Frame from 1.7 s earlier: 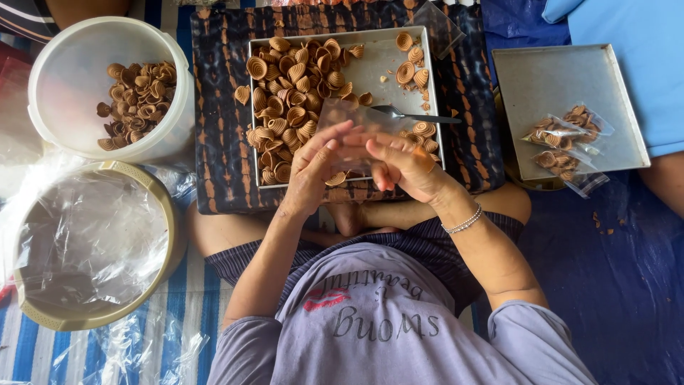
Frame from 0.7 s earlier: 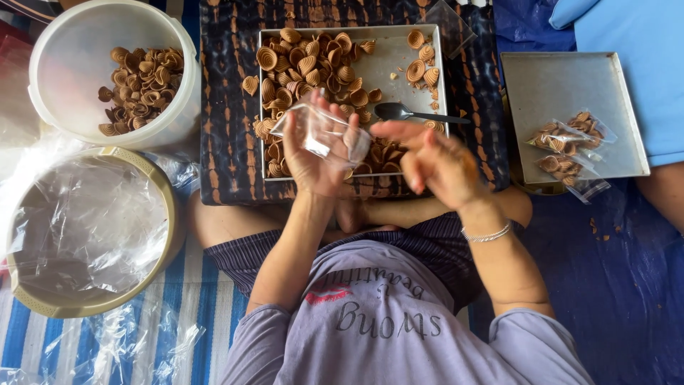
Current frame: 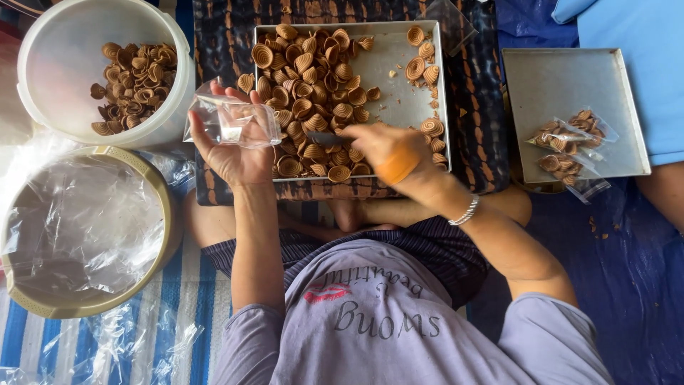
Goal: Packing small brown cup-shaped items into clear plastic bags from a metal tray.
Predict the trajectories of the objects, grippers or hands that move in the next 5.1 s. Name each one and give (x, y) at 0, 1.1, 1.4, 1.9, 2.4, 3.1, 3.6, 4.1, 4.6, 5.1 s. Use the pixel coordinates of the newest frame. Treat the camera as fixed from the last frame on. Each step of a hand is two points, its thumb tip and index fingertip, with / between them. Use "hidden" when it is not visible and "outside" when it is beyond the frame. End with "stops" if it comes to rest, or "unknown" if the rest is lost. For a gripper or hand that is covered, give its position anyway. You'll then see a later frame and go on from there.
dark metal spoon: (340, 139) (419, 107) hidden hidden hidden (419, 66) (412, 75) (403, 87) (392, 102) (372, 65)
small clear plastic bag: (233, 121) (242, 132) (258, 128) (298, 115) (323, 112) (309, 114) (305, 118) (306, 119) (332, 108) (342, 105)
left hand: (190, 115)/(212, 86) (203, 126)/(222, 100) (221, 118)/(241, 93) (269, 105)/(287, 81) (296, 102)/(308, 84) (276, 106)/(292, 86) (271, 107)/(285, 98) (273, 108)/(287, 99) (311, 100)/(320, 88) (312, 97)/(322, 80)
right hand: (355, 142)/(346, 133) (422, 107)/(416, 101) (371, 104)/(391, 84) (381, 105)/(393, 80) (364, 126)/(373, 92) (427, 48)/(421, 64) (373, 92)/(372, 88) (372, 97)/(381, 91) (373, 125)/(380, 90) (394, 78)/(375, 43)

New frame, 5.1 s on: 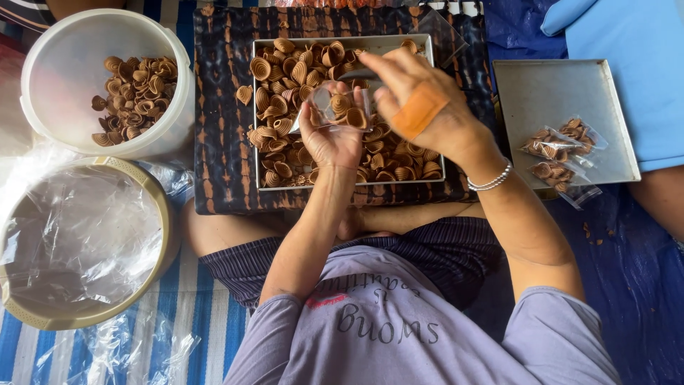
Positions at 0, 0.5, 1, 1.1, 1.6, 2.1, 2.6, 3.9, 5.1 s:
dark metal spoon: (363, 73) (407, 101) stops
small clear plastic bag: (335, 110) (332, 108) (381, 116) (374, 113) (366, 122) (360, 119) (373, 127) (369, 130) (556, 134)
left hand: (306, 102)/(316, 85) (305, 103)/(317, 81) (361, 134)/(365, 93) (357, 133)/(356, 93) (357, 144)/(355, 97) (363, 143)/(354, 113) (382, 148)/(367, 105) (371, 146)/(371, 123) (332, 138)/(370, 125)
right hand: (385, 84)/(367, 51) (364, 111)/(360, 107) (401, 81)/(394, 74) (400, 82)/(399, 55) (413, 109)/(418, 103) (393, 126)/(386, 109) (392, 112)/(407, 102) (398, 108)/(399, 103) (583, 118)/(577, 114)

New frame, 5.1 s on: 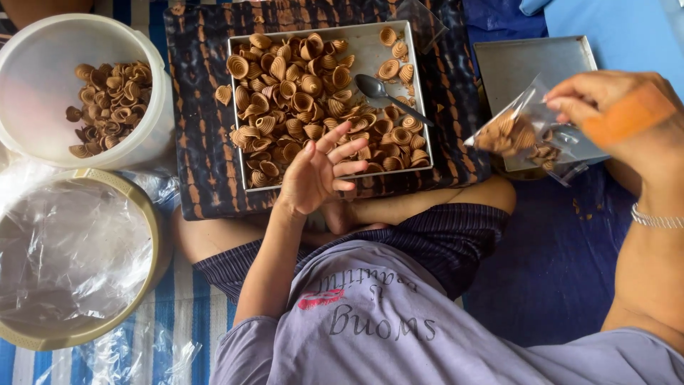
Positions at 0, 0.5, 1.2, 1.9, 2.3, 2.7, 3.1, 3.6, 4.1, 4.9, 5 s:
small clear plastic bag: (513, 125) (546, 111) (538, 98) stops
small clear plastic bag: hidden hidden hidden hidden (34, 244) (21, 208) (296, 134) (321, 139) (333, 140) (298, 120) (297, 121)
left hand: (310, 141)/(349, 124) (293, 141)/(329, 123) (78, 179)/(38, 170) (139, 253)/(133, 252) (66, 241)/(65, 247) (42, 171)/(1, 165) (291, 123)/(275, 99) (325, 137)/(314, 114) (330, 137)/(334, 128) (284, 130)/(290, 71) (292, 128)/(296, 75)
right hand: (562, 99)/(554, 96) (570, 114)/(563, 113) (578, 129)/(592, 116) (503, 121)/(498, 111) (483, 118)/(478, 107) (442, 116)/(440, 107) (370, 117)/(354, 92) (346, 126)/(328, 115) (331, 161)/(329, 158) (353, 111)/(305, 102) (355, 110)/(302, 104)

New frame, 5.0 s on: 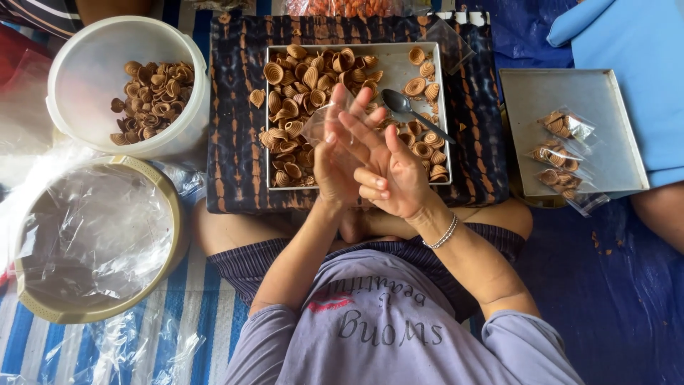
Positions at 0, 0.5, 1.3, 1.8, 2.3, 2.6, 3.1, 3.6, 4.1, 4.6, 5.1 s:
dark metal spoon: (414, 113) (414, 113) (414, 113) (408, 102) (411, 112) (413, 119) (403, 106) (390, 87) (369, 93) (406, 78) (397, 83)
small clear plastic bag: (337, 128) (341, 139) (329, 133) (281, 131) (279, 130) (281, 132) (292, 124) (334, 115) (350, 114) (313, 119) (309, 122)
left hand: (332, 134)/(340, 86) (319, 156)/(334, 81) (285, 116)/(315, 94) (233, 119)/(253, 95) (230, 120)/(249, 97) (233, 122)/(250, 98) (245, 117)/(262, 96) (299, 104)/(312, 90) (308, 107)/(331, 87) (282, 117)/(305, 87) (271, 117)/(295, 94)
right hand: (393, 122)/(342, 113) (378, 143)/(351, 116) (414, 134)/(364, 125) (411, 111)/(411, 102) (379, 121)/(369, 126) (329, 125)/(346, 90) (350, 110)/(359, 90) (362, 93)/(380, 56) (388, 94)/(370, 69) (408, 71)/(404, 60) (358, 111)/(347, 103)

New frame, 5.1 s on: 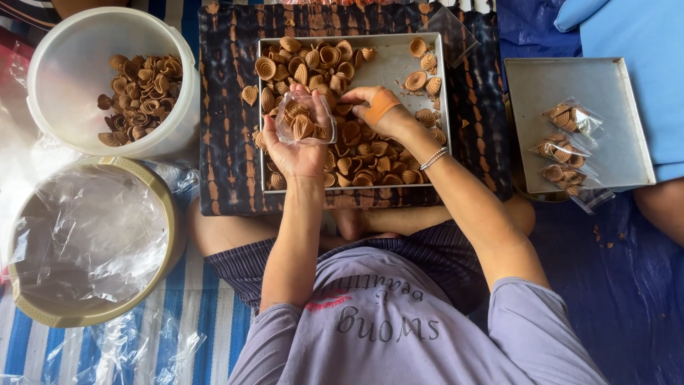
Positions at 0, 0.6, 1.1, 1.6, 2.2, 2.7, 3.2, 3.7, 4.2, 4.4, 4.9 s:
dark metal spoon: (394, 77) (381, 84) (346, 81) (419, 115) stops
small clear plastic bag: (303, 119) (324, 121) (334, 123) (335, 119) (375, 141) (377, 142) (386, 140) (372, 147) (370, 132) (370, 133) (500, 142)
left hand: (263, 115)/(288, 90) (280, 118)/(305, 93) (292, 117)/(319, 94) (288, 118)/(310, 88) (365, 162)/(376, 90) (357, 133)/(373, 98) (375, 144)/(378, 96) (368, 138)/(375, 98) (332, 118)/(363, 93) (330, 112)/(367, 97) (347, 134)/(385, 119)
right hand: (355, 106)/(342, 98) (410, 95)/(394, 78) (372, 92)/(351, 79) (377, 125)/(369, 116) (407, 104)/(398, 94) (407, 126)/(404, 115) (427, 104)/(417, 101) (395, 123)/(370, 123) (408, 120)/(386, 120) (396, 170)/(384, 131) (526, 119)/(522, 110)

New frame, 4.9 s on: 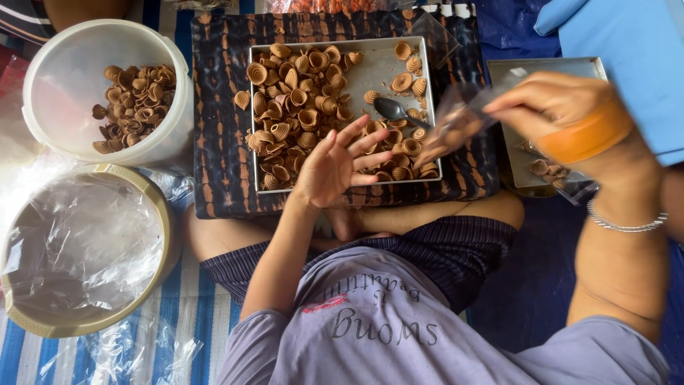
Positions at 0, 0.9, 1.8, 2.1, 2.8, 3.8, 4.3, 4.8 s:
small clear plastic bag: (457, 126) (580, 103) (604, 156) (618, 159) stops
small clear plastic bag: hidden hidden hidden hidden hidden (62, 215) (344, 134) (348, 127)
left hand: (333, 133)/(370, 118) (286, 148)/(316, 130) (119, 184)/(78, 166) (146, 227)/(101, 229) (141, 256)/(118, 240) (56, 171)/(45, 153) (321, 123)/(325, 98) (344, 134)/(359, 116)
right hand: (502, 114)/(497, 105) (617, 94)/(616, 91) (616, 179)/(622, 169) (633, 167)/(630, 147) (496, 136)/(485, 132) (455, 129)/(447, 127) (341, 138)/(359, 102) (359, 138)/(364, 107)

